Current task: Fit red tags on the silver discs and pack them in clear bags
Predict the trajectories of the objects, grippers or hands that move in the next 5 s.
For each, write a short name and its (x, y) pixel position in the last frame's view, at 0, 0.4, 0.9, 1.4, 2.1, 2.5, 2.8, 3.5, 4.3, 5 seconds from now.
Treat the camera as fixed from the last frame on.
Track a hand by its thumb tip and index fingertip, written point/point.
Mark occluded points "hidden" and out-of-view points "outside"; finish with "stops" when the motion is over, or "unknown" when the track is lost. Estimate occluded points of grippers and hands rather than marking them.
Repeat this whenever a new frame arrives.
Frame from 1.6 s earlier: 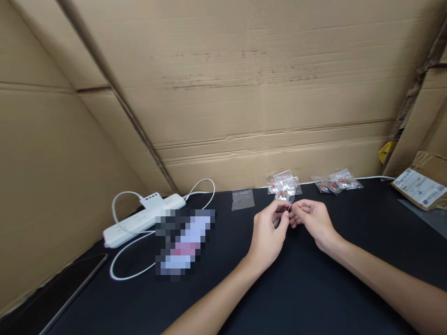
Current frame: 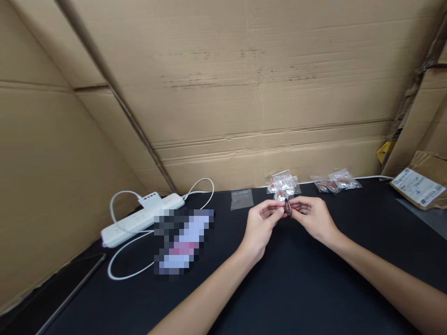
left hand: (288, 209)/(286, 205) (289, 212)/(287, 206) (288, 208)/(287, 201) (286, 207)/(284, 196) (290, 210)/(289, 200) (293, 213)/(292, 202) (292, 214)/(292, 203) (287, 208)/(287, 205) (280, 207)/(278, 205) (275, 204)/(277, 200)

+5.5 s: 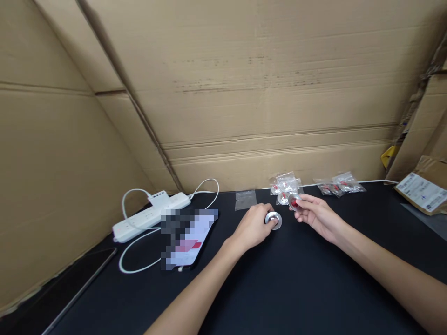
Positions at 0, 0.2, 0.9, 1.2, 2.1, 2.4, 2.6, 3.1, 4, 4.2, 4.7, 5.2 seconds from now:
silver disc with red tag: (294, 202) (293, 202) (283, 212) (282, 211) (285, 205) (285, 205) (285, 203) (288, 204) stops
silver disc: (273, 221) (274, 220) (281, 214) (280, 213) (283, 208) (283, 208) (283, 207) (287, 205) stops
clear zip bag: (245, 200) (245, 200) (245, 200) (245, 200) (245, 200) (245, 200) (245, 200) (245, 200) (245, 200) (245, 200) (246, 199) (256, 199)
left hand: (276, 218)/(276, 219) (278, 216)/(279, 217) (285, 211)/(285, 210) (284, 212)/(288, 213) (282, 204)/(284, 202) (281, 200)/(284, 200) (281, 198)/(286, 201) (281, 197)/(288, 202) (281, 198)/(288, 206) (279, 198)/(287, 208) (247, 199)/(239, 200) unknown
right hand: (295, 201)/(295, 201) (294, 202)/(294, 202) (296, 206)/(288, 199) (291, 216)/(280, 206) (290, 211)/(282, 201) (291, 210)/(282, 199) (289, 213)/(285, 194) (289, 211)/(285, 201) (294, 212)/(293, 212) (297, 208)/(296, 210) stops

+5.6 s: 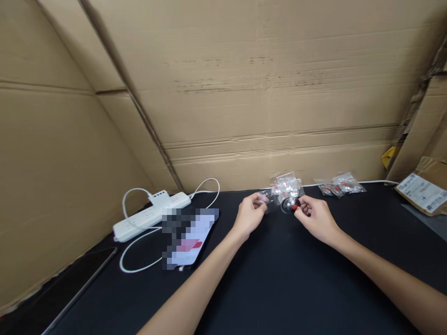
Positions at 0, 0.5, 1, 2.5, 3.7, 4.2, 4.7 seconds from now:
silver disc with red tag: (289, 205) (294, 202) (290, 207) (291, 209) (289, 215) (288, 215) (290, 218)
silver disc: (288, 206) (293, 203) (289, 208) (290, 210) (289, 216) (288, 216) (290, 219)
clear zip bag: (265, 199) (276, 198) (281, 203) (290, 206) (288, 213) stops
left hand: (265, 206)/(268, 202) (273, 196)/(273, 197) (286, 207)/(285, 202) (289, 206)/(291, 196) (280, 203)/(283, 198) (284, 204)/(281, 199) (288, 211)/(288, 214)
right hand: (299, 211)/(298, 213) (302, 207)/(303, 210) (299, 211)/(299, 215) (298, 197)/(300, 200) (302, 202)/(290, 200) (297, 202)/(293, 192) (296, 201)/(298, 206)

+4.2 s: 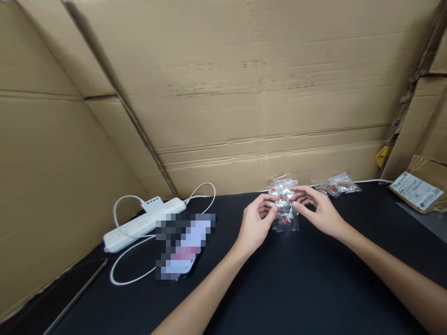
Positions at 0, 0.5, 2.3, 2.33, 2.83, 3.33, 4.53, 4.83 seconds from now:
silver disc with red tag: (286, 218) (288, 221) (285, 229) (285, 229) (285, 230) (287, 227) hidden hidden
silver disc: (286, 219) (288, 221) (285, 230) (285, 230) (285, 231) (287, 228) hidden hidden
clear zip bag: (285, 217) (287, 219) (285, 224) (285, 225) (284, 226) (287, 224) (339, 184) (341, 183)
left hand: (281, 206)/(278, 201) (285, 214)/(285, 216) (280, 218)/(283, 221) (280, 218)/(283, 221) (280, 218)/(283, 222) (282, 214)/(285, 217) stops
right hand: (294, 204)/(289, 194) (293, 203)/(296, 208) unknown

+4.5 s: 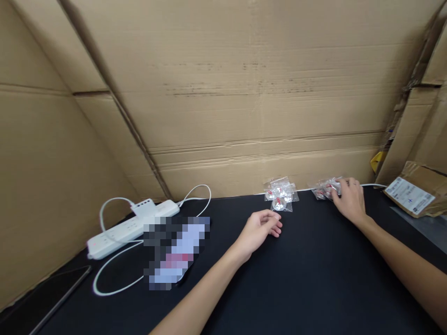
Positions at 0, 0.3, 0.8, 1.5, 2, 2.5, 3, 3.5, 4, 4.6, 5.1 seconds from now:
clear zip bag: (281, 202) (281, 202) (288, 202) (280, 212) (283, 213) (278, 215) (276, 211) (274, 213) (271, 214) (251, 213) (252, 220)
silver disc with red tag: (279, 204) (279, 204) (288, 202) (275, 213) (278, 213) (277, 215) (279, 215) (278, 218) (280, 223) (291, 214) (291, 216)
silver disc with red tag: hidden hidden hidden hidden hidden hidden hidden hidden (280, 222) (292, 214) (291, 215)
left hand: (282, 216)/(282, 220) (282, 217)/(283, 220) (280, 215)/(277, 213) (283, 216)/(279, 215) (279, 212)/(277, 213) (276, 206)/(276, 205) (270, 199)/(275, 197) (268, 198)/(274, 198) (267, 199)/(269, 198) (247, 209)/(242, 212) (247, 210)/(244, 210)
right hand: (332, 188)/(335, 182) (293, 202)/(293, 197) (286, 204)/(288, 196) (297, 202)/(296, 194) (292, 206)/(293, 200) (284, 216)/(280, 216) (282, 217)/(282, 216) (281, 217)/(283, 216) (280, 217)/(286, 222) (290, 206)/(297, 214) (289, 207)/(295, 215)

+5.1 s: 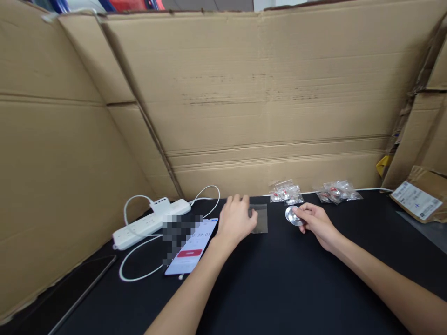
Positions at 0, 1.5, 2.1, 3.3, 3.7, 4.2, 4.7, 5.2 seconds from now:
clear zip bag: (258, 219) (248, 211) stops
silver disc with red tag: (294, 215) (278, 221) (283, 226) stops
silver disc with red tag: (295, 216) (300, 219) (287, 224) (299, 218) (298, 220) (299, 216) (299, 221) (299, 222)
left hand: (253, 210)/(250, 210) (277, 216)/(274, 218) (283, 223)/(284, 226) (277, 223)/(277, 227) (278, 223)/(277, 228) (278, 223)/(278, 228) (278, 221)/(278, 226) (285, 227)/(288, 225)
right hand: (292, 207)/(299, 216) (294, 221)/(297, 219) (290, 223)/(293, 228) (301, 217)/(300, 223) (298, 214)/(300, 222) (297, 213)/(302, 220) (303, 212)/(306, 213) (298, 214)/(301, 216)

